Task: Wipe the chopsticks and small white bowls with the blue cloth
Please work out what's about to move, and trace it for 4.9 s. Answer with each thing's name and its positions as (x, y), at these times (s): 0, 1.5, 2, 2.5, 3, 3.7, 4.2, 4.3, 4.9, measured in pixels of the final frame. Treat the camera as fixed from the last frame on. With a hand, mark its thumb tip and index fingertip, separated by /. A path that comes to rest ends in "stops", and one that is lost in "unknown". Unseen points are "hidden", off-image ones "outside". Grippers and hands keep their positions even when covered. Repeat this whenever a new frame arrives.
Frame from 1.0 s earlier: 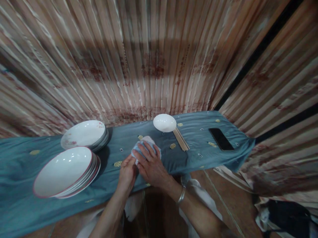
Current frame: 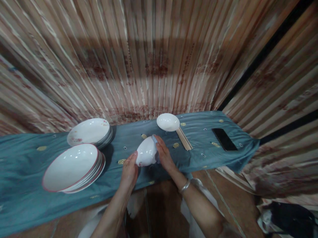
small white bowl with red flower print: (147, 151) (141, 151) (140, 151) (140, 152) (140, 151) (145, 150) (142, 151) (141, 150) (142, 145)
light blue cloth: (156, 147) (153, 155) (150, 149) (151, 145) (150, 150) (158, 149) (154, 156) (152, 156) (147, 150)
left hand: (140, 151)/(142, 152) (132, 148)/(135, 148) (130, 150)/(134, 145) (131, 150)/(135, 146) (131, 150)/(135, 146) (137, 149)/(139, 149) (132, 149)/(136, 143) (131, 149)/(136, 143) (136, 151)/(140, 144)
right hand: (157, 143)/(153, 136) (154, 148)/(153, 142) (148, 158)/(151, 146) (151, 155)/(149, 143) (153, 159)/(148, 151) (160, 148)/(157, 142) (154, 157)/(154, 148) (152, 161)/(152, 150) (143, 161)/(138, 149)

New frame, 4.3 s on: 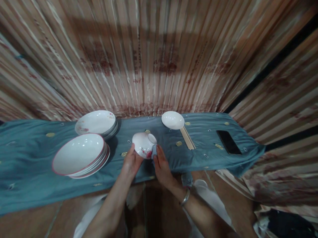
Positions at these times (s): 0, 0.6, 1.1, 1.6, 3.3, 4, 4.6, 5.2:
small white bowl with red flower print: (144, 145) (146, 140) (144, 140) (147, 140) (146, 146) (143, 141) (149, 138) (150, 144)
light blue cloth: (155, 151) (151, 145) (151, 148) (150, 149) hidden (146, 155) (144, 150) (160, 143)
left hand: (135, 143)/(140, 137) (139, 145)/(144, 138) (137, 146)/(142, 141) (141, 143)/(144, 142) (137, 142)/(141, 139) (135, 140)/(140, 138) (142, 143)/(141, 144) (145, 144)/(145, 145)
right hand: (155, 156)/(155, 145) (146, 155)/(143, 143) (144, 159)/(137, 149) (148, 161)/(142, 152) unknown

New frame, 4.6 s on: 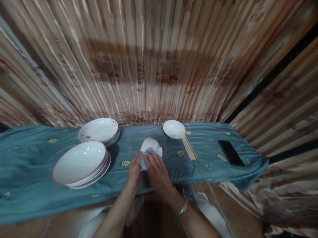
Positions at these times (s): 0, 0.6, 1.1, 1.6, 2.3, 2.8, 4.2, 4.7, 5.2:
small white bowl with red flower print: (151, 147) (152, 153) (149, 152) (145, 148) (151, 146) (153, 157) hidden (156, 156) (161, 162)
light blue cloth: (146, 159) (162, 152) (159, 164) (150, 163) (145, 162) (157, 143) hidden (165, 167) (179, 162)
left hand: (144, 152)/(143, 153) (147, 153)/(147, 154) (142, 150)/(145, 148) (139, 149)/(142, 149) (144, 152)/(144, 153) (153, 157)/(151, 161) unknown
right hand: (150, 168)/(144, 156) (165, 152)/(160, 146) (160, 158)/(156, 154) (153, 171)/(153, 158) (149, 169)/(145, 154) (160, 147)/(157, 137) unknown

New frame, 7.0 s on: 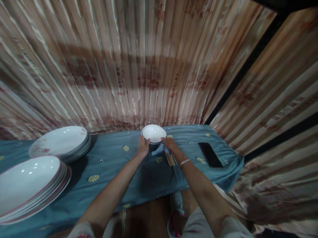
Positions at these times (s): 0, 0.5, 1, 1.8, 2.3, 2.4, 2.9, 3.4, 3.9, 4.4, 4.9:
light blue cloth: hidden (158, 151) (155, 165) (69, 190) (58, 198) (51, 201) (116, 201) (142, 165) (140, 171) (136, 164) (122, 179)
white bowl with red rim: (26, 184) (26, 184) (26, 184) (36, 180) (30, 180) (21, 180) (98, 169) (128, 167) (128, 173) (132, 176) hidden

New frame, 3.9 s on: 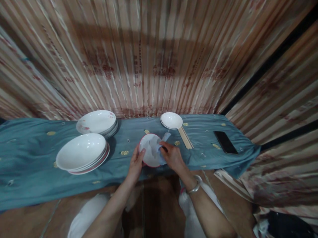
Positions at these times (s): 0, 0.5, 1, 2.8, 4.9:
light blue cloth: (163, 148) (159, 143) (150, 153) (151, 163) (161, 163)
left hand: (145, 149)/(141, 143) (149, 149)/(148, 146) unknown
right hand: (161, 148)/(157, 144) (157, 144)/(155, 139) (149, 157)/(144, 152) (150, 165)/(147, 162) (161, 166)/(157, 163)

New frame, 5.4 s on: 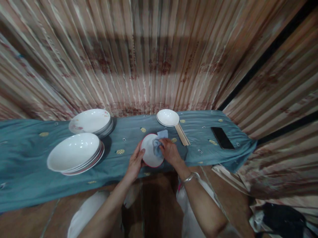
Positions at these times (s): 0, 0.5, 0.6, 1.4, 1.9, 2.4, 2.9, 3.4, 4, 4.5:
light blue cloth: (159, 144) (149, 142) (148, 144) (156, 148) (151, 141) (148, 153) (159, 141) (157, 139) (146, 141) (150, 157)
right hand: (160, 146)/(157, 142) (148, 144)/(144, 139) (146, 146)/(142, 142) (157, 155)/(154, 153) (150, 144)/(147, 139) (148, 159)/(144, 158) (160, 148)/(157, 146) (157, 140)/(153, 133) (145, 147)/(141, 143) (152, 163)/(147, 161)

